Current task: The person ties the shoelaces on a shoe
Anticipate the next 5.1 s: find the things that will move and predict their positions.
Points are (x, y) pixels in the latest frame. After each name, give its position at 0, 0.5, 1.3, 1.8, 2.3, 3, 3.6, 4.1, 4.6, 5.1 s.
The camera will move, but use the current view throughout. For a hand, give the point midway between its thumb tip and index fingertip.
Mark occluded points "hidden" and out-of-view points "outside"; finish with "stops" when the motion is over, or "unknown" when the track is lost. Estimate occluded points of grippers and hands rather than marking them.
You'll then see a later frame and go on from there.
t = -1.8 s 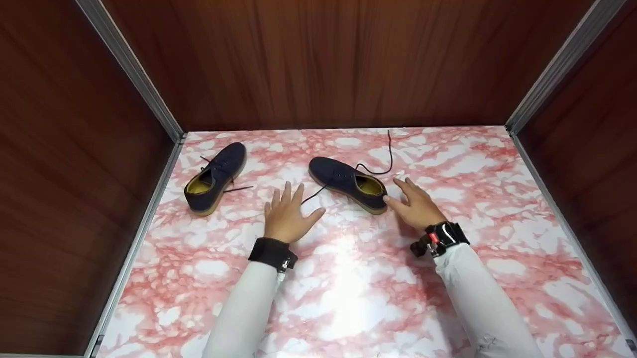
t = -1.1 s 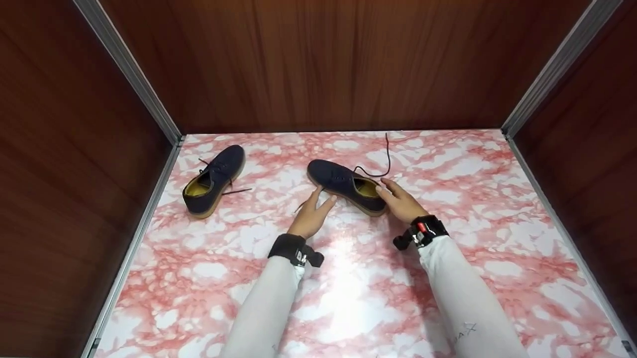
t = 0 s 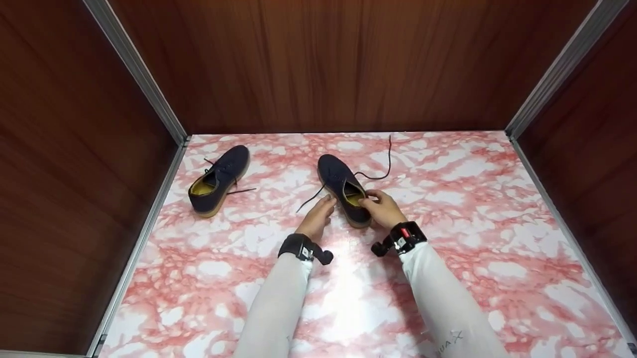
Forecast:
navy suede shoe with yellow lining: (343, 189) (340, 194) (341, 204) stops
dark shoelace: (340, 179) (338, 183) (340, 193) stops
left hand: (337, 194) (340, 199) (339, 211) (337, 208) (332, 192) (330, 193) (320, 190) (306, 185) (306, 175) (317, 163)
right hand: (367, 192) (358, 201) (353, 217) (362, 216) (381, 195) (368, 192) (372, 202) (381, 190) (393, 169) (394, 157)

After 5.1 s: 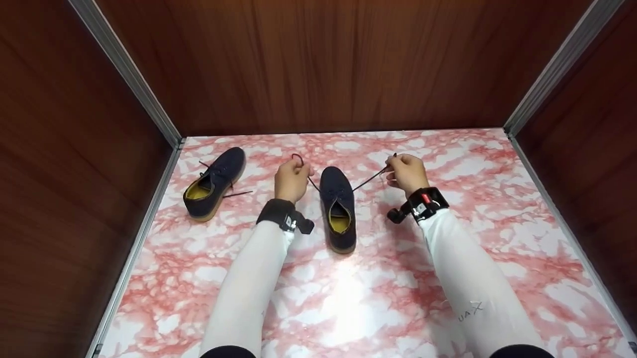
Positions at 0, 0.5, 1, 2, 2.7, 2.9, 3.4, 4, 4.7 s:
dark shoelace: (337, 194) (340, 193) (343, 191) (350, 185) (349, 180) (348, 180) (343, 188) stops
left hand: (314, 165) (332, 160) (344, 163) (345, 183) (353, 183) (354, 184) (344, 178) stops
right hand: (392, 158) (390, 154) (387, 151) (370, 142) (357, 139) (347, 142) (365, 147) (367, 178) (357, 194)

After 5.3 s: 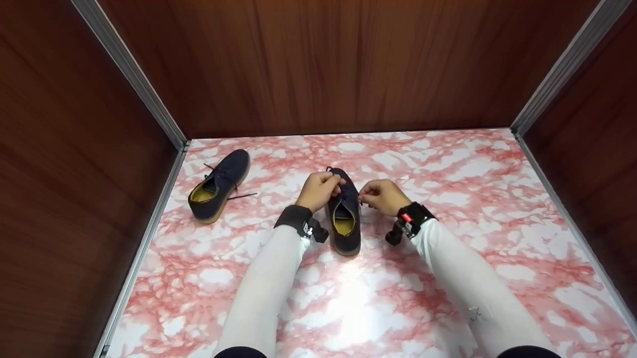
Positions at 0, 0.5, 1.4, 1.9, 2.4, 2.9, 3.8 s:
dark shoelace: (348, 193) (348, 182) (347, 180) (345, 181) (342, 186) (338, 194) (339, 198)
left hand: (345, 178) (343, 176) (341, 178) (340, 180) (340, 181) (336, 187) (333, 198)
right hand: (365, 195) (372, 186) (371, 178) (362, 177) (354, 180) (350, 192) (359, 188)

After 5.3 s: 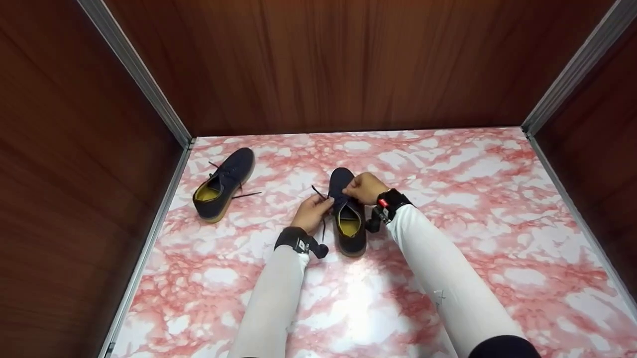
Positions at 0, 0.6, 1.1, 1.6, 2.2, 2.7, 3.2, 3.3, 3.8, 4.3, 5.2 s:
left hand: (338, 197) (338, 198) (338, 198) (337, 191) (331, 175) (326, 171) (325, 173) (324, 173) (319, 178) (318, 187) (322, 193)
right hand: (351, 191) (360, 168) (371, 155) (370, 165) (385, 156) (378, 162) (393, 163) (394, 163) (396, 173) (395, 177) (390, 176)

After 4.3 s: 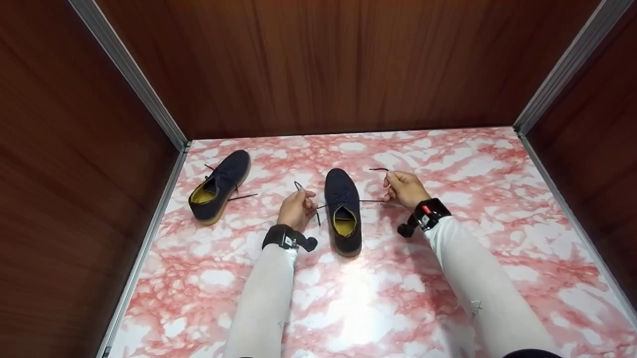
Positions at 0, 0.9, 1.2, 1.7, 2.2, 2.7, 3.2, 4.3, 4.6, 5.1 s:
dark shoelace: (342, 202) (342, 201) (343, 201) (343, 200) (343, 200) (343, 199) (343, 198) (338, 197) (337, 197) (327, 198)
left hand: (313, 188) (317, 193) (320, 195) (328, 199) (328, 197) (324, 191) (326, 186) stops
right hand: (390, 177) (384, 176) (386, 179) (388, 174) (386, 176) (387, 172) (380, 161) (359, 166) (350, 186) (335, 202)

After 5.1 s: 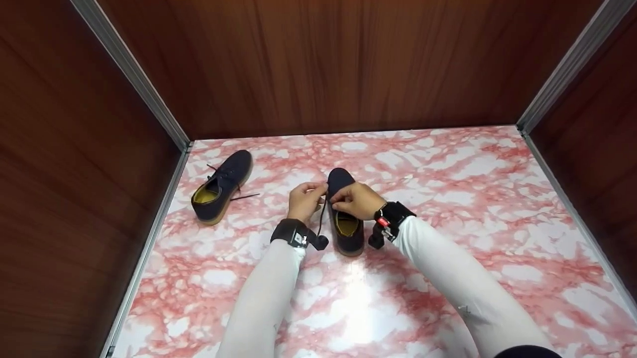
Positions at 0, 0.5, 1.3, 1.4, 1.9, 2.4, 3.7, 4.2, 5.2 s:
dark shoelace: (329, 198) (333, 196) (337, 193) (338, 193) (336, 190) (337, 189) (345, 195) (347, 193) (344, 198)
left hand: (331, 183) (327, 184) (330, 195) (331, 196) (328, 194) (326, 196) (347, 203) (345, 191) (340, 192)
right hand: (337, 202) (345, 195) (352, 189) (353, 189) (353, 187) (355, 183) stops

